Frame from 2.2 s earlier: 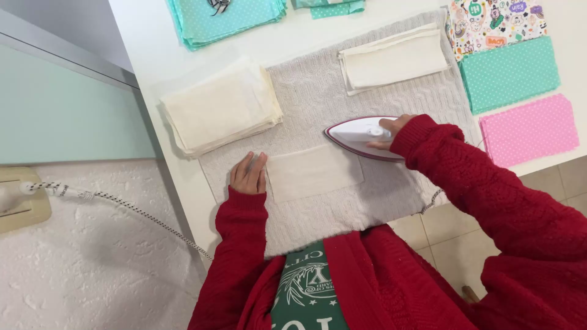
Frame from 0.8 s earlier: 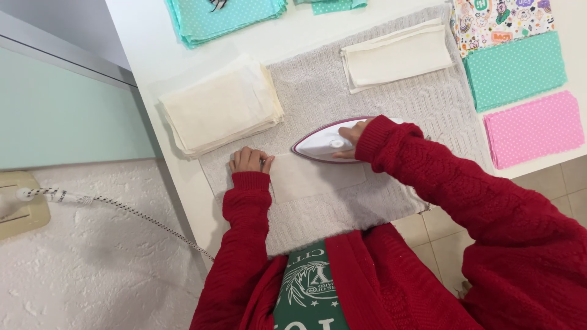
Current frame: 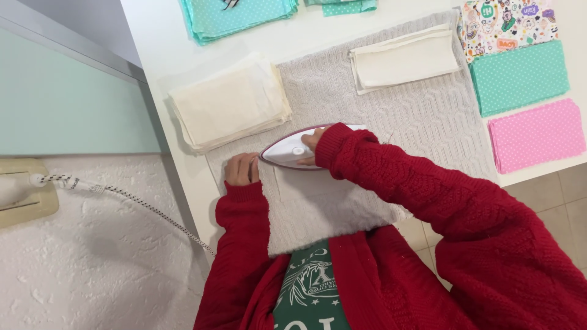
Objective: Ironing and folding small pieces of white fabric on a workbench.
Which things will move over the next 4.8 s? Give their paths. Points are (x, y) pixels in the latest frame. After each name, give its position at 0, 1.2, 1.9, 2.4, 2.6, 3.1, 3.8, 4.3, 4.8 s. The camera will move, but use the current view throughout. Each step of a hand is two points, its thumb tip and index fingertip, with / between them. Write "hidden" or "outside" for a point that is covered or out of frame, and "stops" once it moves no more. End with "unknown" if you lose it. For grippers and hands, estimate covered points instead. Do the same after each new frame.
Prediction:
white and magenta clothes iron: (306, 149) (423, 140) (433, 146) stops
small white fabric rectangle: (319, 176) (319, 176) (337, 172) (358, 192) (380, 187) (322, 184) (318, 175) stops
left hand: (256, 157)/(257, 155) (327, 150)/(323, 139) (351, 152)/(353, 145) (351, 173)/(353, 164) (368, 174)/(366, 169) (283, 184)/(274, 176) (272, 163)/(273, 161) (292, 165)/(292, 156) (350, 172)/(344, 144)
right hand: (300, 161)/(315, 147) (422, 139)/(446, 127) (362, 184)/(381, 152) (368, 182)/(370, 176) (361, 200)/(364, 170) (346, 162)/(349, 152) (349, 142)/(349, 139) (354, 142)/(352, 143) (354, 139)/(353, 140)

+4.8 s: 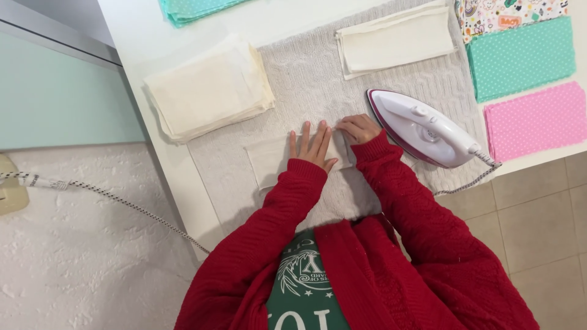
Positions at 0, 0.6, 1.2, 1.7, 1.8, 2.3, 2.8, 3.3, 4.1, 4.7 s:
white and magenta clothes iron: (419, 128) (409, 123) (385, 134) (364, 128) (357, 129) (375, 126) (371, 154) (364, 156) (345, 129) (325, 127)
left hand: (335, 158)/(328, 129) (335, 157)/(329, 129) (336, 156)/(329, 128) (289, 146)/(292, 134) (275, 142)/(276, 137) (266, 147)/(267, 141) (293, 140)/(298, 134) (293, 138)/(299, 137) (277, 140)/(282, 142) (255, 145)/(257, 147)
right hand: (340, 124)/(339, 125) (404, 111)/(416, 94) (383, 141)/(401, 129) (362, 138)/(380, 122) (356, 139)/(374, 123) (375, 135)/(395, 121) (367, 158)/(387, 149) (360, 155)/(379, 157) (347, 138)/(361, 123) (327, 138)/(340, 121)

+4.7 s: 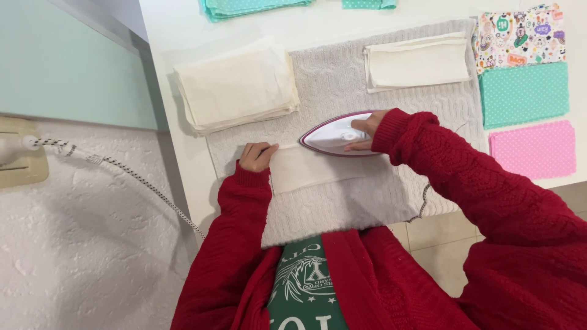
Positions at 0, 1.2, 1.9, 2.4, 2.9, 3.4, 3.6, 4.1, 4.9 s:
white and magenta clothes iron: (347, 136) (299, 144) (298, 143) (298, 143) (299, 142) (311, 140) (328, 138) (381, 144) (418, 145)
left hand: (275, 145)/(276, 148) (241, 153)/(241, 148) (242, 154)/(247, 152) (242, 153)/(248, 152) (243, 153)/(248, 152) (266, 158)/(266, 150) (268, 157)/(268, 154) (271, 152)/(266, 151) (277, 157)/(271, 152)
right hand: (349, 146)/(362, 132) (296, 156)/(311, 142) (296, 156)/(310, 140) (294, 155)/(311, 141) (295, 155)/(310, 140) (309, 152)/(325, 138) (326, 145)/(342, 134) (379, 145)/(398, 141) (319, 160)/(306, 141)

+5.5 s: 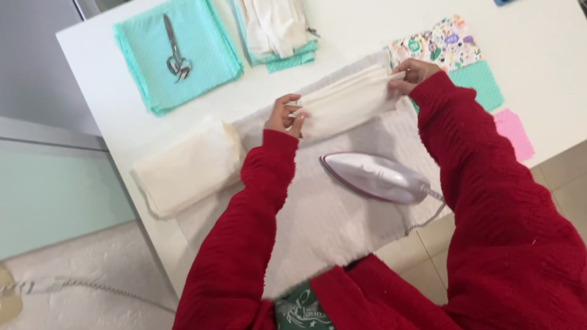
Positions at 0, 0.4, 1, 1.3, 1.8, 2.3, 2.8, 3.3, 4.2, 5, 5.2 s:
white and magenta clothes iron: (376, 178) (376, 178) (376, 178) (376, 178) (376, 178) (376, 178) (376, 178) (376, 178) (292, 233) (322, 226) (319, 224)
small white fabric rectangle: (347, 106) (356, 96) stops
small white fabric rectangle: (186, 168) (186, 168) (186, 168) (195, 159) (262, 220) (276, 220) (286, 214) (283, 219) (270, 229) stops
left hand: (304, 118)/(297, 98) (307, 103)/(306, 83) (241, 161)/(237, 155) (220, 162)/(216, 156) (301, 227)/(294, 215) (243, 220)/(234, 204) (252, 220)/(239, 206) (251, 238)/(246, 220) (246, 244)/(240, 223) (243, 249)/(232, 226) (242, 248)/(228, 224)
right hand: (393, 88)/(394, 76) (390, 71)/(394, 57) (366, 162)/(365, 148) (304, 204)/(300, 198) (306, 202)/(306, 199) (307, 198)/(313, 193) (322, 212)/(334, 181) (330, 215)/(326, 202) (283, 245)/(301, 230) (313, 229)/(330, 224) (308, 228)/(326, 222)

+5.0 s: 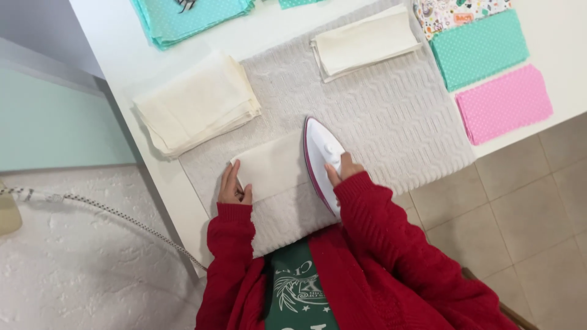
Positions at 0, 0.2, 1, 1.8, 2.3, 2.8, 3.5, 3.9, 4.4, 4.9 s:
white and magenta clothes iron: (328, 164) (326, 160) (264, 182) (314, 169) (358, 154) (402, 126) stops
small white fabric rectangle: (279, 165) (279, 165) (279, 165) (279, 165) (279, 165) (277, 156) (295, 169) (295, 150) (294, 148) (291, 146)
left hand: (247, 185)/(236, 161) (246, 185)/(233, 159) (222, 189)/(209, 171) (245, 184)/(238, 170) (244, 173)/(238, 163) (245, 160)/(235, 155) (249, 158)/(246, 151) (254, 138)/(250, 133) (249, 136)/(250, 134) (327, 138)/(328, 118)
right hand: (320, 164)/(337, 162) (316, 161)/(334, 159) (254, 189)/(273, 184) (306, 170)/(324, 170) (351, 152)/(372, 149) (313, 139)/(305, 119) (335, 147)/(338, 145) (336, 133)/(336, 123) (337, 123)/(336, 121) (340, 125)/(336, 124)

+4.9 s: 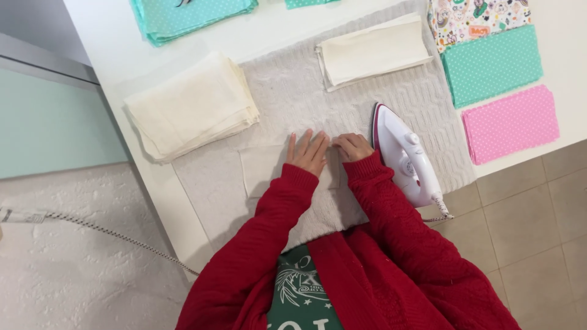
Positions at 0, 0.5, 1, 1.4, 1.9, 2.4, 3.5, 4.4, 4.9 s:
white and magenta clothes iron: (405, 154) (405, 154) (400, 150) (388, 158) (372, 156) (356, 143) (335, 140) (296, 143) (272, 144)
left hand: (324, 157)/(327, 137) (329, 165)/(327, 140) (328, 167)/(328, 142) (327, 168)/(327, 142) (311, 159)/(311, 142) (300, 142)/(299, 146) (274, 143)/(273, 149) (235, 146)/(238, 150) (210, 152)/(212, 148)
right hand: (339, 143)/(335, 142) (338, 138)/(335, 142) (397, 149)/(414, 130) (387, 157)/(405, 152) (372, 162)/(389, 150) (356, 151)/(372, 137) (337, 150)/(351, 136) (291, 152)/(307, 137) (266, 154)/(284, 138)

